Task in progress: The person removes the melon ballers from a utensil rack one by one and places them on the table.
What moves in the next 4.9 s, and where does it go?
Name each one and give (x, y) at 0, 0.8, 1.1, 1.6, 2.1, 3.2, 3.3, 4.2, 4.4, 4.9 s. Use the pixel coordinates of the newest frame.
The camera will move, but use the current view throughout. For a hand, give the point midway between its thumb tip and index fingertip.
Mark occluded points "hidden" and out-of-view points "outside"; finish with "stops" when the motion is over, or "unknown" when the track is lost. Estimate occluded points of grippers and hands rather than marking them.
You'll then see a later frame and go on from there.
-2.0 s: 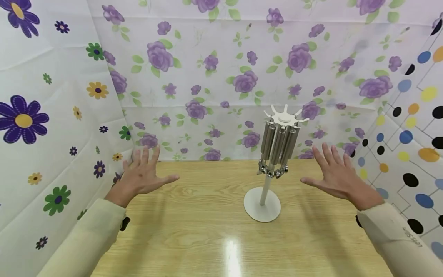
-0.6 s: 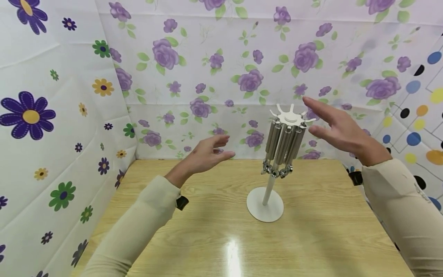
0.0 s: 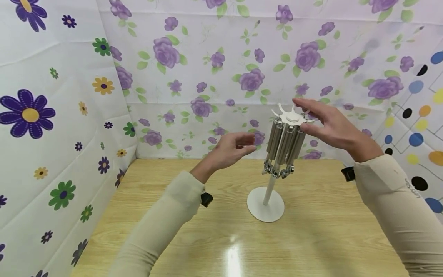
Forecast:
large steel oval scoop: hidden (272, 143) (270, 145) (263, 139) (247, 146) (212, 165) (208, 167) (205, 187) (211, 189) (225, 198)
left hand: (252, 142) (270, 137) (271, 137) (262, 131) (246, 138) (213, 156) (209, 157) (206, 173) (211, 175) (223, 183)

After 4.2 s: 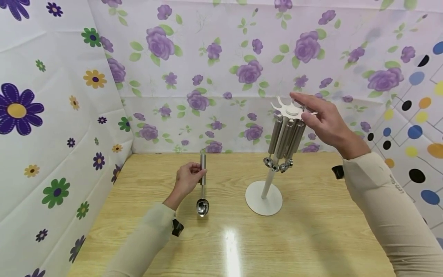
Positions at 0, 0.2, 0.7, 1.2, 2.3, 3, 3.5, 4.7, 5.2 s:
large steel oval scoop: (203, 183) (209, 185) (222, 193) (228, 199) (228, 204) stops
small round steel melon baller: (274, 139) (274, 139) (274, 139) (274, 139) (274, 139) (274, 139) (274, 139) (273, 141) (260, 138)
left hand: (203, 168) (209, 171) (221, 178) (227, 183) (227, 190) (227, 189) (237, 169) (270, 143) (259, 139)
right hand: (291, 103) (291, 103) (292, 104) (295, 104) (296, 109) stops

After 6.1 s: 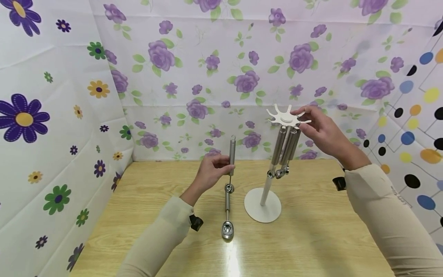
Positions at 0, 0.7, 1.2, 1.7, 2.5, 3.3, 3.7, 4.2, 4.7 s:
small round steel melon baller: (232, 163) (224, 178) (220, 188) (214, 199) (213, 206) (212, 206) (211, 216) stops
left hand: (231, 163) (224, 176) (219, 186) (215, 195) (214, 202) (213, 205) (218, 193) (245, 165) (262, 151)

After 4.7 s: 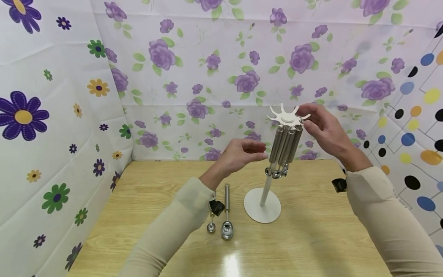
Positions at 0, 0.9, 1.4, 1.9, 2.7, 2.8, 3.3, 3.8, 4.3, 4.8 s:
small oval steel melon baller: (276, 148) (275, 150) (269, 149) (257, 151) (234, 170) (232, 171) (226, 177) (223, 180) (221, 183) (218, 186)
left hand: (262, 151) (273, 148) (267, 147) (255, 148) (232, 166) (231, 167) (227, 172) (223, 175) (220, 178) (218, 180)

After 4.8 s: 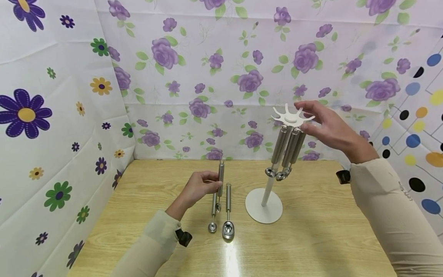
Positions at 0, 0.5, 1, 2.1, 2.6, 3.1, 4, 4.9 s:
small oval steel melon baller: (220, 186) (217, 191) (217, 195) (214, 200) (213, 201) (209, 204) (203, 205) (202, 206)
left hand: (220, 180) (217, 184) (213, 187) (211, 193) (210, 194) (207, 195) (204, 195) (203, 197)

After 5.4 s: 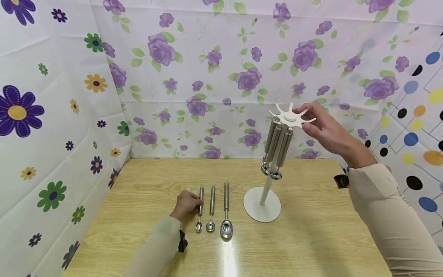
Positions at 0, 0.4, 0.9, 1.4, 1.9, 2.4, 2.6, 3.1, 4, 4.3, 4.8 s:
small oval steel melon baller: (200, 209) (201, 209) (201, 210) (201, 227) stops
steel melon baller: hidden hidden (269, 143) (269, 143) (269, 143) (269, 143) (269, 143) (270, 143) (257, 140) (244, 152) (232, 164)
left hand: (200, 200) (201, 200) (200, 188) (214, 170) (236, 154) (251, 143) (255, 141) (267, 139) (255, 138) (244, 145) (233, 159)
right hand: (293, 117) (294, 117) (293, 117) (293, 118) (288, 110) stops

